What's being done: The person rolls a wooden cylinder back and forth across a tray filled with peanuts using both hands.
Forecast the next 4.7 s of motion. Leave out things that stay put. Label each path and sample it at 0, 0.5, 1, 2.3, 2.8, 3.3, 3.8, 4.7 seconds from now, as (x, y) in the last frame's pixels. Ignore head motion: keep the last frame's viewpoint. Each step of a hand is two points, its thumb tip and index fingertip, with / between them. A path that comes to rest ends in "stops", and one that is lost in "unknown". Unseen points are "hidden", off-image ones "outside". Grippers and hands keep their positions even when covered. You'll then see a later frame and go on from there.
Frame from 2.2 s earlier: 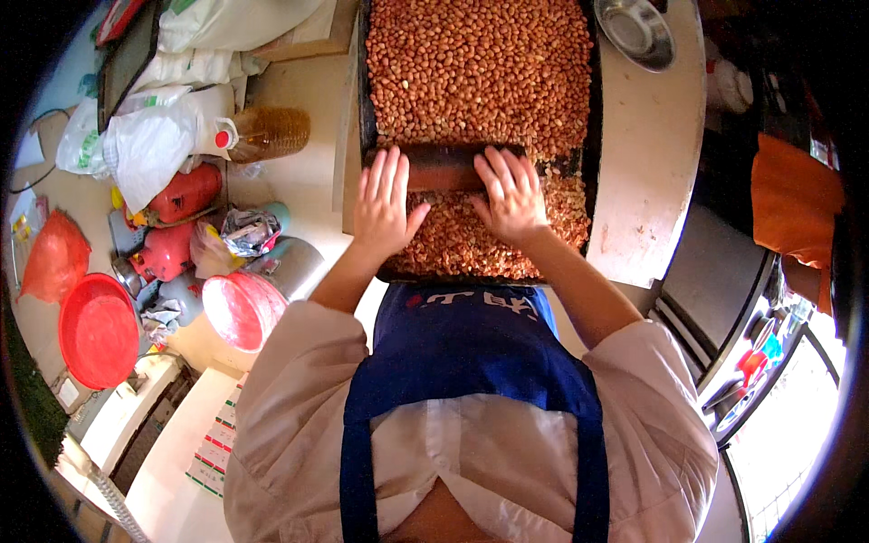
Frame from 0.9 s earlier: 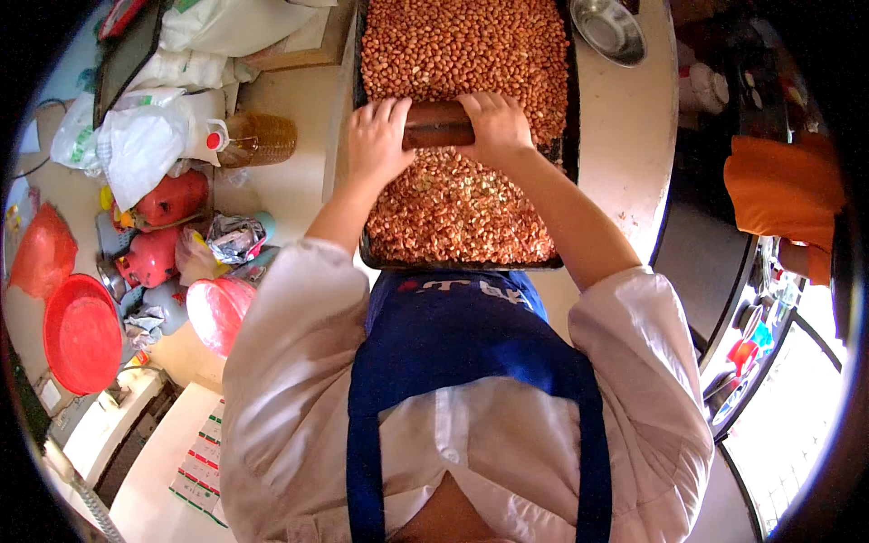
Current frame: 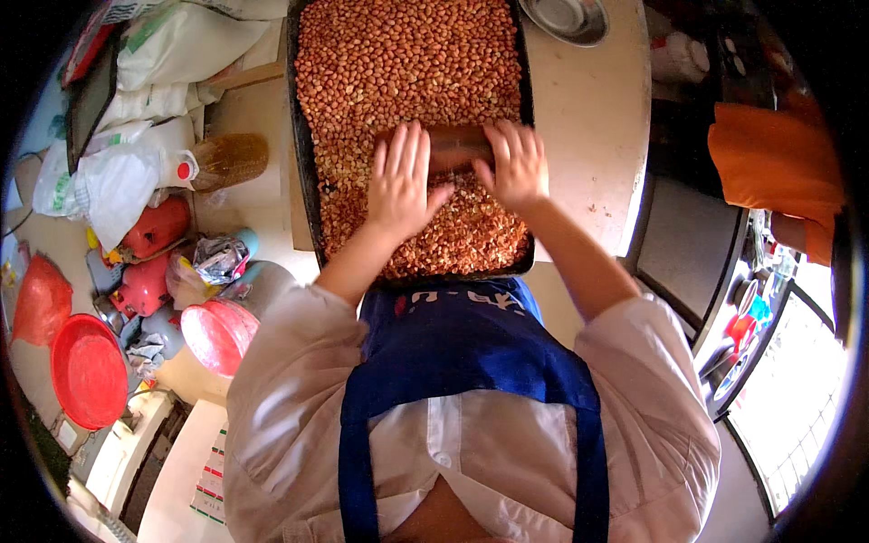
dark wooden rolling pin: (455, 148) (447, 111) (443, 99) (443, 100) (408, 143) (365, 111) (393, 113) (372, 111)
left hand: (454, 183)/(420, 128) (440, 93)/(398, 50) (438, 79)/(399, 32) (438, 87)/(388, 44) (392, 172)/(379, 123) (345, 85)/(303, 54) (380, 81)/(331, 47) (358, 101)/(321, 58)
right hand: (475, 157)/(489, 123) (458, 71)/(486, 53) (463, 50)/(481, 23) (451, 69)/(478, 41) (440, 161)/(437, 108) (381, 62)/(404, 18) (411, 68)/(444, 34) (381, 73)/(396, 25)

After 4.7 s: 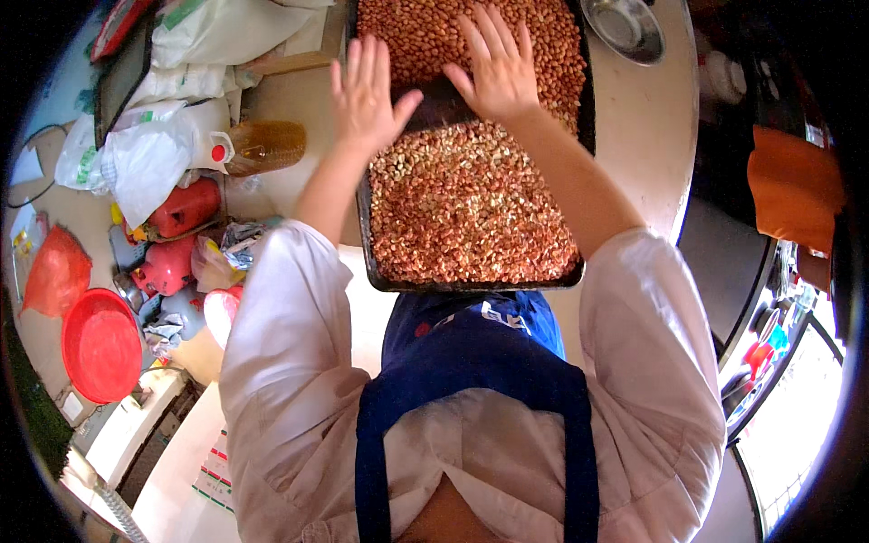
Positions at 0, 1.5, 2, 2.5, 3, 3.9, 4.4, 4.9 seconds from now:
dark wooden rolling pin: (434, 106) (462, 142) (513, 130) (516, 161) (513, 126) (512, 132) (500, 167) (500, 121)
left hand: (419, 95)/(382, 46) (446, 166)/(438, 117) (505, 148)/(491, 98) (511, 204)/(491, 149) (511, 137)/(478, 82) (493, 163)/(498, 108) (484, 193)/(489, 150) (494, 90)/(449, 42)
right hand: (446, 68)/(464, 21) (482, 164)/(482, 109) (525, 126)/(541, 92) (532, 173)/(553, 141) (527, 114)/(549, 88) (541, 56)/(550, 35) (540, 144)/(542, 113) (519, 66)/(538, 42)

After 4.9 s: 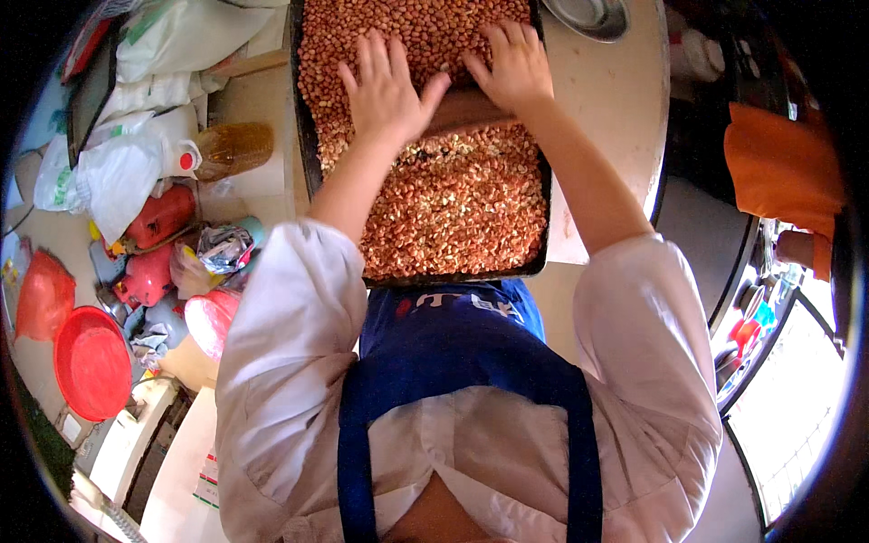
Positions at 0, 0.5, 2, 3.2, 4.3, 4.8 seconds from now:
dark wooden rolling pin: (452, 111) (464, 115) (465, 113) (390, 143) (393, 112) (420, 107)
left hand: (444, 80)/(396, 35) (458, 94)/(417, 45) (458, 117)/(420, 65) (377, 170)/(359, 125) (383, 106)/(338, 63) (413, 94)/(364, 47)
right hand: (471, 53)/(490, 27) (477, 79)/(505, 66) (483, 85)/(499, 61) (427, 162)/(416, 108) (417, 80)/(447, 49) (444, 77)/(471, 52)

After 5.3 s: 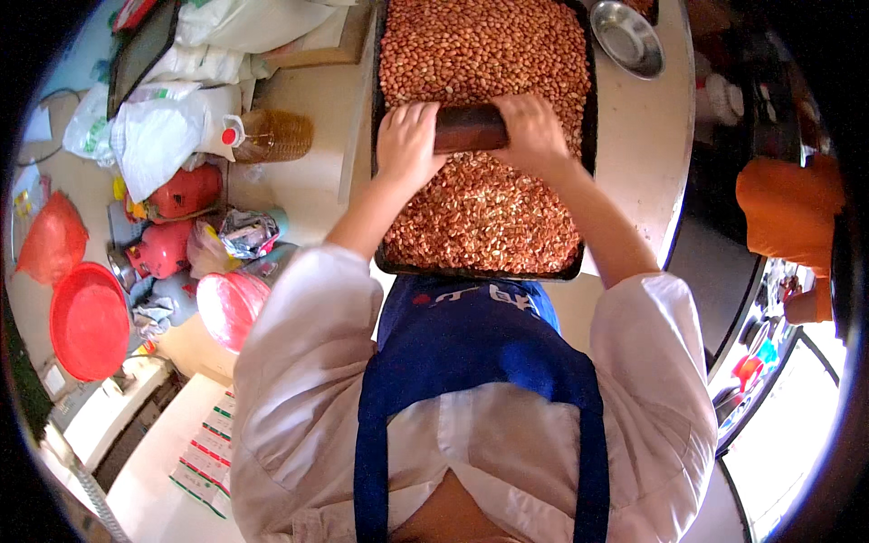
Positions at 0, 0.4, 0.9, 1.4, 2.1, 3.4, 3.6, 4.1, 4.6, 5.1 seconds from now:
dark wooden rolling pin: (467, 129) (448, 92) (460, 124) (476, 138) (490, 133) (522, 100) (522, 156) (524, 132) (511, 108) (467, 131)
left hand: (445, 156)/(435, 106) (432, 66)/(389, 27) (449, 129)/(422, 85) (473, 163)/(443, 107) (458, 152)/(470, 105) (522, 85)/(488, 37) (513, 204)/(499, 148) (519, 160)/(498, 104) (513, 104)/(483, 52) (451, 155)/(445, 106)
right hand: (493, 147)/(498, 100) (472, 43)/(500, 5) (481, 107)/(504, 86) (493, 131)/(513, 105) (516, 158)/(519, 107) (535, 65)/(563, 45) (541, 177)/(558, 141) (541, 122)/(561, 99) (530, 84)/(557, 66) (496, 154)/(502, 103)

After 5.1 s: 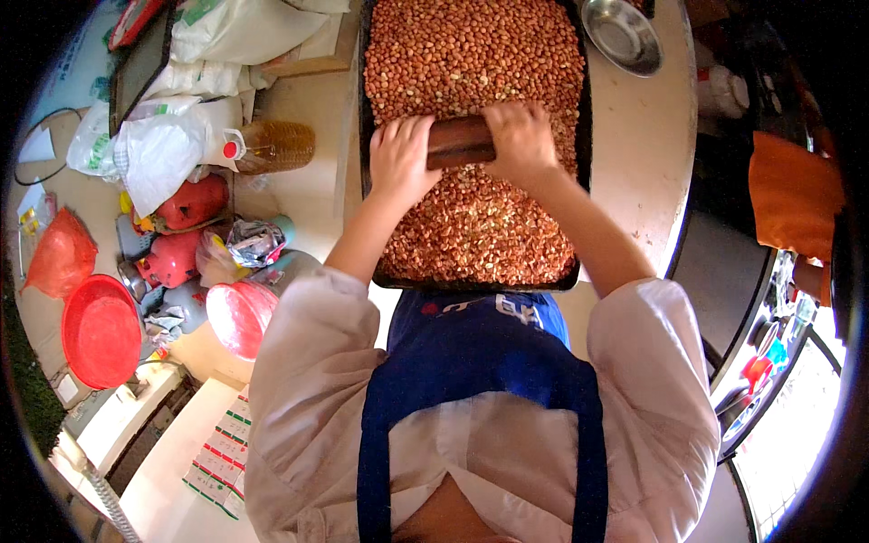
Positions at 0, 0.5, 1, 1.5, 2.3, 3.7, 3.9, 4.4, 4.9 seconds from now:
dark wooden rolling pin: (459, 141) (432, 109) (444, 107) (478, 135) (457, 125) (508, 106) (516, 151) (511, 122) (517, 154)
left hand: (443, 166)/(434, 117) (413, 75)/(366, 44) (426, 76)/(383, 40) (449, 161)/(444, 111) (456, 126)/(420, 73) (489, 77)/(457, 39) (503, 186)/(488, 134) (506, 127)/(482, 76) (501, 184)/(500, 139)
right hand: (490, 163)/(494, 111) (445, 56)/(469, 15) (461, 74)/(494, 54) (507, 161)/(511, 105) (482, 105)/(508, 85) (525, 69)/(556, 55) (531, 162)/(557, 130) (523, 112)/(551, 91) (538, 175)/(558, 132)

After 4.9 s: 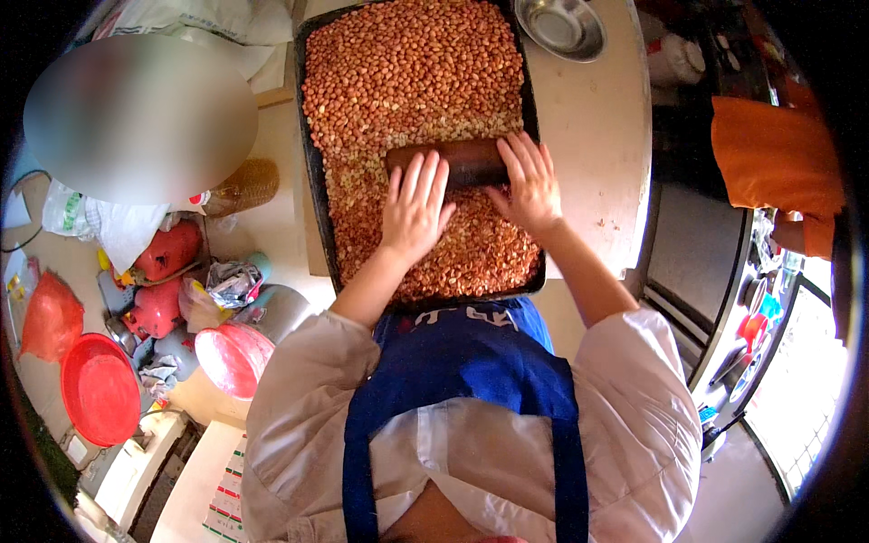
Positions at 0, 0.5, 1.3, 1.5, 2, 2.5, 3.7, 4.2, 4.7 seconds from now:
dark wooden rolling pin: (464, 164) (460, 126) (464, 142) (445, 133) (375, 123) (402, 144) (391, 124) (410, 138) (458, 159)
left hand: (453, 197)/(445, 153) (455, 140)/(421, 93) (448, 171)/(434, 122) (423, 171)/(407, 120) (351, 94)/(305, 74) (393, 138)/(352, 100) (356, 88)/(312, 64) (402, 122)/(358, 84) (444, 186)/(437, 144)
right hand: (489, 181)/(503, 135) (472, 113)/(495, 79) (484, 157)/(491, 108) (475, 149)/(462, 100) (375, 64)/(389, 19) (415, 119)/(436, 90) (398, 71)/(417, 34) (420, 113)/(442, 76) (478, 180)/(482, 129)

